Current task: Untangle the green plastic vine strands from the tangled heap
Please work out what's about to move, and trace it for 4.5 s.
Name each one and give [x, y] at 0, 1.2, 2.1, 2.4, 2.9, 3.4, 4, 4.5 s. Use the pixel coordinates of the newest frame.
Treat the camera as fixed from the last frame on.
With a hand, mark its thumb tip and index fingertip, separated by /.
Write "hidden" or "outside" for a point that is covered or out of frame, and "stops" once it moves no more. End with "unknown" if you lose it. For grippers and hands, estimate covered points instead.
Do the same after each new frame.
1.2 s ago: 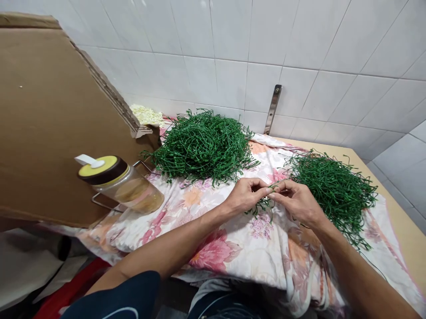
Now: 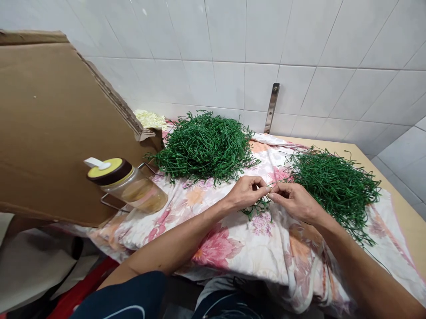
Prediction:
small tangled bunch of green plastic vine strands: [261, 203] [265, 202] [259, 195] [260, 198] [258, 200] [257, 196] [255, 193] [255, 194]
left hand: [273, 189]/[266, 194] [271, 186]/[264, 193] [271, 180]/[265, 185] [271, 182]/[268, 187] [271, 183]/[263, 189] [270, 179]/[262, 183] [264, 168]/[262, 175] [264, 170]/[262, 177]
right hand: [270, 195]/[274, 202] [269, 192]/[277, 202] [279, 181]/[274, 187] [267, 190]/[267, 194] [269, 191]/[271, 198] [258, 207]/[261, 215] [276, 187]/[275, 190] [346, 159]/[361, 147]

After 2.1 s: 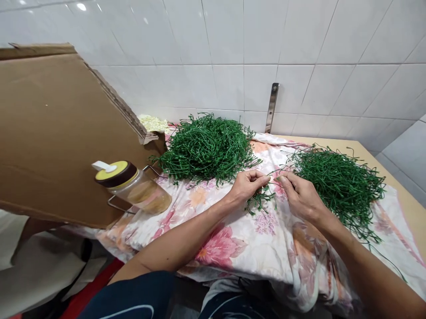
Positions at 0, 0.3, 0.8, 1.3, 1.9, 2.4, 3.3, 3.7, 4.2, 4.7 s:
left hand: [273, 178]/[267, 184] [272, 181]/[270, 186] [272, 181]/[265, 188] [272, 177]/[264, 182] [265, 167]/[264, 174] [265, 168]/[263, 176] [272, 176]/[268, 183] [272, 178]/[268, 186] [274, 180]/[269, 186] [269, 175]/[265, 182]
right hand: [280, 179]/[276, 185] [269, 189]/[269, 193] [271, 190]/[274, 197] [260, 206]/[263, 214] [277, 185]/[277, 188] [348, 155]/[363, 143] [272, 187]/[272, 194] [279, 179]/[281, 187] [279, 181]/[278, 185] [273, 185]/[276, 192]

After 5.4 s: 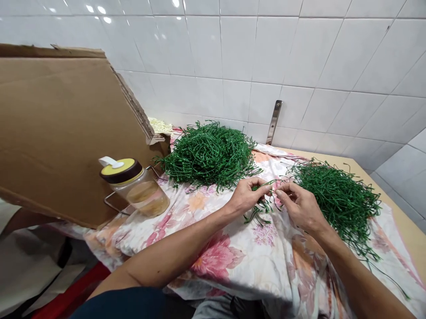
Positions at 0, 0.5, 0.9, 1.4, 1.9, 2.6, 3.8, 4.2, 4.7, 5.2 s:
right hand: [278, 192]/[276, 193] [273, 197]/[272, 194] [276, 195]/[274, 197] [274, 197]/[275, 201] [275, 195]/[270, 196] [273, 195]/[269, 190] [273, 194]/[280, 200] [269, 197]/[268, 202] [270, 200]/[269, 206] [290, 183]/[290, 187]

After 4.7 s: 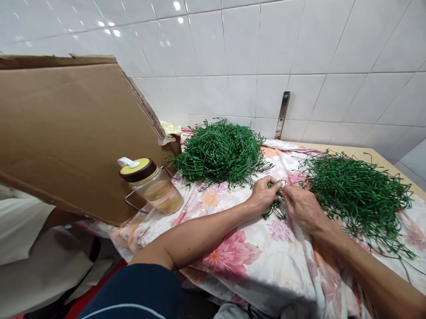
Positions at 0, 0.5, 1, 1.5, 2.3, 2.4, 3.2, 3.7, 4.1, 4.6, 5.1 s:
small tangled bunch of green plastic vine strands: [276, 204] [274, 200] [276, 201] [276, 204] [270, 195] [270, 194] [272, 198] [279, 195] [281, 196] [285, 184] [278, 183]
left hand: [283, 183]/[279, 187] [287, 181]/[280, 187] [290, 181]/[284, 188] [288, 185]/[282, 190] [281, 169]/[280, 179] [281, 166]/[282, 178] [281, 166]/[282, 184] [289, 175]/[283, 177] [294, 184]/[285, 177] [278, 167]/[271, 165] [275, 163]/[269, 162]
right hand: [284, 194]/[283, 201] [307, 175]/[306, 180] [288, 183]/[287, 192] [283, 193]/[287, 199] [347, 163]/[343, 157] [370, 157]/[365, 152] [283, 192]/[280, 185] [294, 181]/[294, 184] [295, 180]/[295, 184] [302, 177]/[302, 179] [295, 185]/[294, 188]

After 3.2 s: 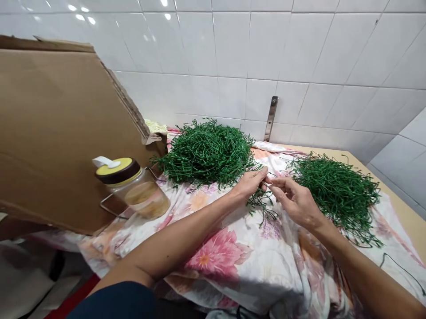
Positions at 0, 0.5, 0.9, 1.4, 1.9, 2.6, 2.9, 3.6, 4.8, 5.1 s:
small tangled bunch of green plastic vine strands: [262, 198] [269, 195] [270, 195] [274, 183] [268, 183] [273, 197] [271, 200] [268, 200] [273, 198] [274, 198]
left hand: [270, 166]/[271, 184] [278, 175]/[273, 177] [283, 183]/[274, 177] [267, 167]/[261, 166] [265, 164]/[259, 163] [275, 174]/[271, 171] [276, 175]/[273, 172] [278, 187]/[276, 184] [273, 191]/[277, 192] [280, 192]/[278, 193]
right hand: [273, 191]/[269, 184] [283, 181]/[282, 184] [284, 180]/[284, 183] [290, 177]/[290, 178] [283, 185]/[283, 187] [284, 182]/[282, 171] [282, 186]/[277, 183] [284, 186]/[278, 183] [292, 179]/[286, 179] [294, 177]/[286, 178]

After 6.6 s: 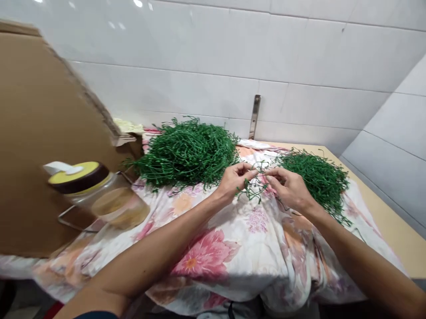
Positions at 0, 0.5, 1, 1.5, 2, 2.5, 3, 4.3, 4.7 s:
small tangled bunch of green plastic vine strands: [255, 184] [252, 187] [256, 190] [260, 196] [257, 201] [258, 198] [258, 199] [251, 183] [256, 193]
left hand: [261, 172]/[254, 174] [260, 175]/[253, 180] [263, 175]/[256, 181] [264, 182]/[261, 185] [259, 187]/[261, 187] [262, 183]/[260, 186] [266, 184]/[263, 188] [258, 170]/[249, 176] [268, 179]/[261, 183]
right hand: [268, 178]/[265, 176] [264, 174]/[258, 172] [271, 177]/[268, 176] [269, 180]/[270, 183] [267, 184]/[269, 187] [266, 183]/[268, 186] [267, 182]/[268, 184] [271, 185]/[273, 193] [266, 182]/[265, 180]

